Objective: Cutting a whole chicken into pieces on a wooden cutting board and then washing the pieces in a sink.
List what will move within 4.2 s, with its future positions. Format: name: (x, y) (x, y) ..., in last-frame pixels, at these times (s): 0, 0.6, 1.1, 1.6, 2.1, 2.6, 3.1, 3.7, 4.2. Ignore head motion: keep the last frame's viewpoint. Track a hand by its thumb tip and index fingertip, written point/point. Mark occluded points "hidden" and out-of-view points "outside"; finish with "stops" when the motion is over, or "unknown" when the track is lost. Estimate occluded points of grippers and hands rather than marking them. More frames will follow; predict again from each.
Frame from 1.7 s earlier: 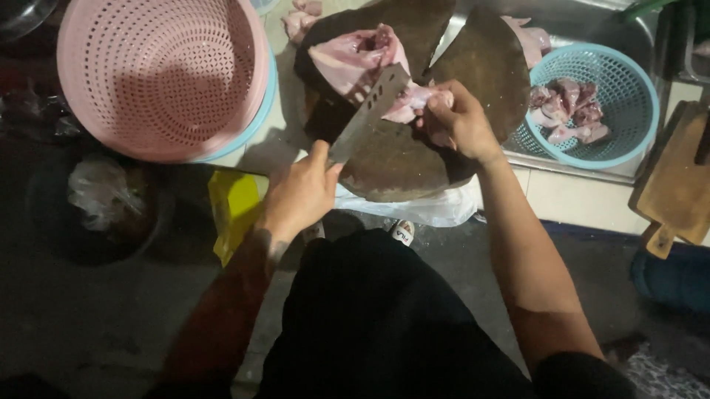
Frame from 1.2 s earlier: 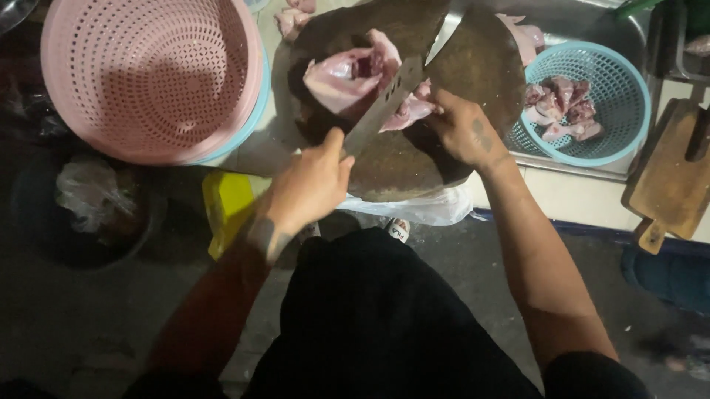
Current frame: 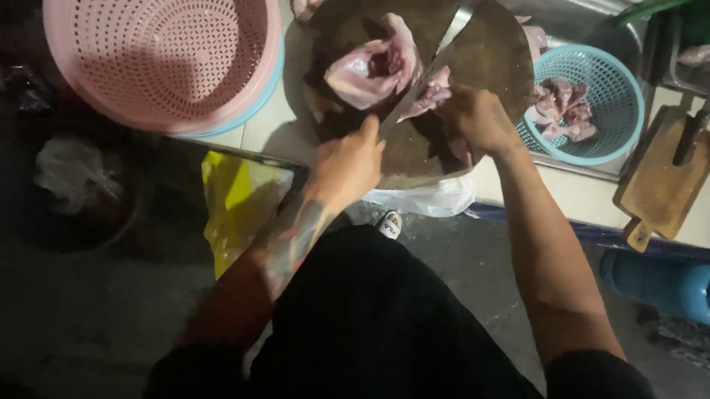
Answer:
steel cleaver: (408, 98) (419, 111) (415, 118) (423, 111) (425, 107) (483, 111) (473, 102) (480, 101) (468, 111)
raw chicken carcass: (373, 69) (378, 82) (380, 95) stops
raw chicken wing: (435, 94) (431, 114) (439, 129) (446, 137) (480, 136) (463, 135) (458, 137) (459, 138) (457, 132)
left hand: (382, 148)/(373, 129) (388, 151)/(384, 142) (381, 165)/(374, 152) (407, 159)/(401, 144) (404, 158)/(396, 143) (441, 161)/(438, 140) (443, 142)/(438, 129) (444, 148)/(438, 134) (431, 156)/(423, 145)
right hand: (435, 107)/(440, 108) (450, 130)/(449, 127) (452, 143)/(453, 137) (451, 147)/(456, 144) (483, 132)/(482, 122) (482, 130)/(488, 130) (472, 132)/(482, 134) (467, 132)/(480, 132) (456, 137)/(469, 129)

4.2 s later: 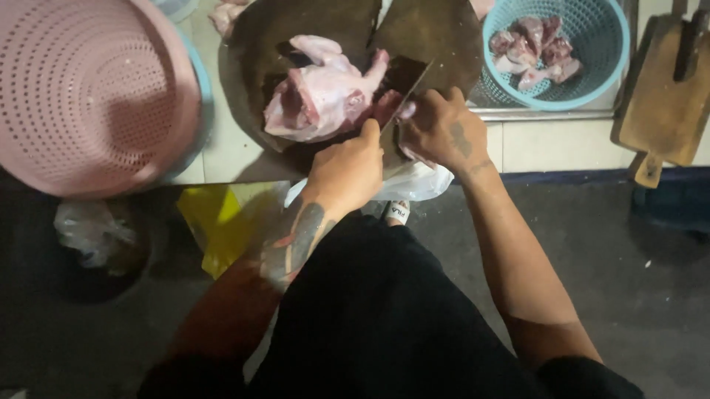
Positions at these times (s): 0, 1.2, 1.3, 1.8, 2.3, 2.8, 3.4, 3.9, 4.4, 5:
steel cleaver: (406, 95) (455, 58) (476, 54) (429, 91) (333, 89) (320, 103) (321, 101) (310, 92) (104, 175) (38, 321)
raw chicken wing: (409, 115) (450, 98) (452, 98) (555, 57) (544, 30) stops
small chicken drumette: (386, 106) (386, 106) (386, 106) (386, 106) (386, 106) (386, 106) (386, 112) (528, 47) hidden hidden
left hand: (378, 153)/(371, 142) (428, 129)/(419, 105) (460, 111)/(440, 98) (401, 143)/(389, 123) (327, 166)/(308, 154) (308, 177)/(297, 168) (311, 175)/(297, 166) (304, 172)/(289, 164) (147, 239)/(132, 231) (104, 357)/(102, 358)
right hand: (406, 123)/(420, 109) (457, 113)/(462, 113) (453, 107)/(464, 121) (552, 65)/(556, 66) (406, 108)/(401, 103) (417, 111)/(420, 105) (394, 121)/(388, 96) (514, 64)/(535, 29) (269, 233)/(248, 237) (208, 245)/(208, 246)

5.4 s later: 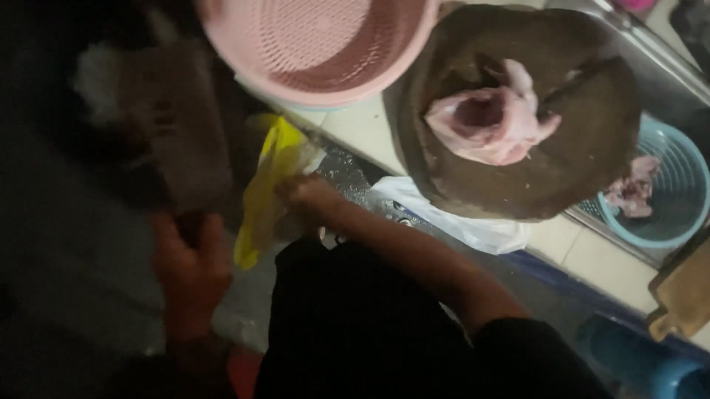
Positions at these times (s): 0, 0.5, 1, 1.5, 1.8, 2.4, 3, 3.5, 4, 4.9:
steel cleaver: (175, 127) (382, 122) (443, 106) (555, 118) (602, 116) (532, 130) (614, 118) (576, 126) (553, 126) (595, 134)
raw chicken carcass: (488, 122) (485, 122) (666, 127) (540, 85) (543, 84) (551, 84) (561, 84) (549, 91) (560, 91) (595, 93)
raw chicken wing: hidden hidden hidden (579, 143) (584, 137) (582, 140) (583, 145) (582, 147) (587, 156) (599, 156)
left hand: (213, 218)/(192, 213) (357, 205)/(336, 186) (409, 188)/(393, 169) (492, 172)/(491, 144) (554, 151)/(553, 123) (481, 164)/(472, 149) (547, 151)/(545, 139) (518, 165)/(516, 143) (500, 167)/(487, 146) (537, 165)/(536, 149)
right hand: (286, 204)/(279, 195) (538, 122)/(498, 73) outside/(577, 47) (558, 154)/(560, 149) (540, 150)/(557, 142) (553, 147)/(566, 142) (556, 147)/(562, 146) (547, 151)/(562, 149) (554, 154)/(563, 157) (574, 168)/(577, 167)

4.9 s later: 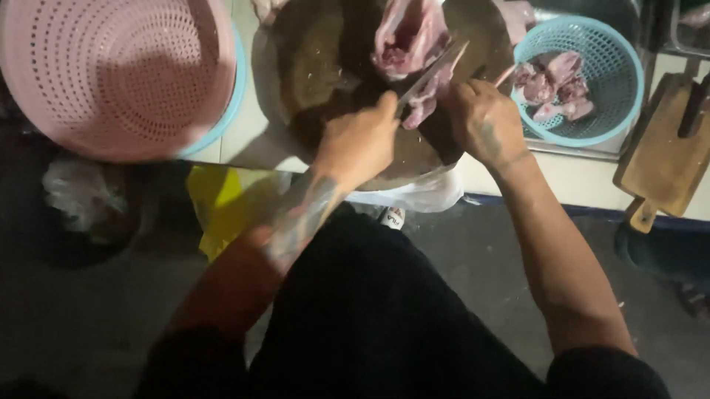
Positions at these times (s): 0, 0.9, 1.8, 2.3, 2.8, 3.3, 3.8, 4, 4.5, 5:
steel cleaver: (427, 75) (468, 108) (458, 102) (490, 68) (479, 80) (469, 77) (436, 87) (473, 113) (488, 90) (439, 101)
raw chicken carcass: (410, 38) (447, 52) (440, 51) (442, 49) (434, 50) stops
raw chicken wing: (472, 86) (488, 104) (482, 113) (486, 113) (493, 127) (571, 190) (474, 107) (488, 111) (499, 117) (482, 123)
left hand: (391, 126)/(388, 111) (428, 168)/(432, 152) (426, 156)/(415, 136) (448, 124)/(442, 108) (447, 125)/(438, 111) (437, 135)/(448, 97) (405, 150)/(395, 131) (439, 155)/(435, 137) (444, 142)/(437, 131) (402, 162)/(389, 145)
right hand: (455, 108)/(458, 105) (487, 115)/(491, 119) (486, 133)/(489, 129) (488, 135)/(491, 129) (496, 149)/(492, 144) (585, 189)/(571, 173) (458, 132)/(467, 110) (462, 129)/(467, 121) (468, 130)/(472, 123) (490, 144)/(485, 132)

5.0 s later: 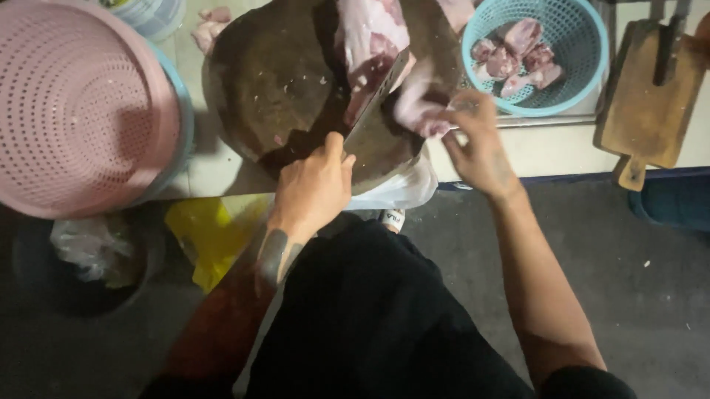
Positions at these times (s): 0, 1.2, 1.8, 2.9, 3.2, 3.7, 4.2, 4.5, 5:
steel cleaver: (377, 95) (320, 102) (309, 121) (47, 314) (45, 333) (47, 269) (150, 168) (251, 112) (356, 79)
raw chicken carcass: (372, 42) (372, 42) (372, 42) (372, 42) (372, 42) (372, 42) (374, 41) (370, 12) (335, 60)
raw chicken wing: (422, 111) (532, 56) stops
small chicken drumette: hidden (400, 75) (522, 38) hidden hidden hidden hidden hidden hidden
chicken wing tip scrap: hidden (395, 111) (395, 111) (157, 259) hidden hidden hidden hidden hidden
left hand: (351, 163)/(338, 149) (307, 177)/(288, 169) (296, 187)/(283, 179) (103, 359)/(98, 367) (91, 372)/(92, 374) (98, 325)/(84, 328) (171, 256)/(157, 255) (245, 202)/(228, 191) (346, 144)/(336, 127)
right hand: (443, 128)/(433, 118) (405, 86)/(407, 52) (503, 42)/(556, 13) (180, 266)/(166, 264) (186, 251)/(184, 252) (211, 257)/(187, 243) (327, 111)/(367, 108) (355, 63)/(387, 33) (394, 104)/(395, 93)

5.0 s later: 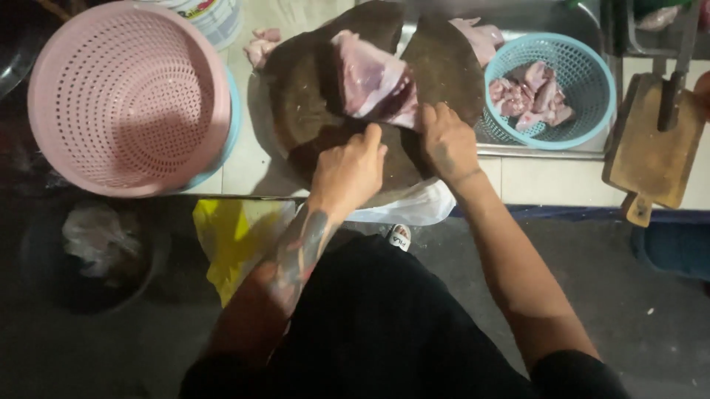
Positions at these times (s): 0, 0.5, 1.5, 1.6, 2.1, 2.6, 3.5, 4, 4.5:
steel cleaver: (397, 98) (429, 108) (378, 143) (403, 125) (360, 154) (300, 98) (305, 75) stops
raw chicken carcass: (375, 82) (371, 85) (377, 81) (376, 79) (369, 68) stops
raw chicken neck: (415, 117) (412, 128) (459, 131) (454, 131) (524, 128) (499, 74) (523, 61) outside (514, 31)
left hand: (384, 153)/(375, 137) (428, 139)/(415, 128) (362, 197)/(352, 184) (381, 192)/(366, 178) (347, 204)/(334, 193) (321, 156)/(306, 141) outside outside outside
right hand: (425, 124)/(426, 115) (419, 135)/(426, 127) (474, 145)/(480, 131) (468, 146)/(475, 133) (524, 132)/(530, 118) (487, 74)/(497, 60) (518, 80)/(516, 65) outside outside

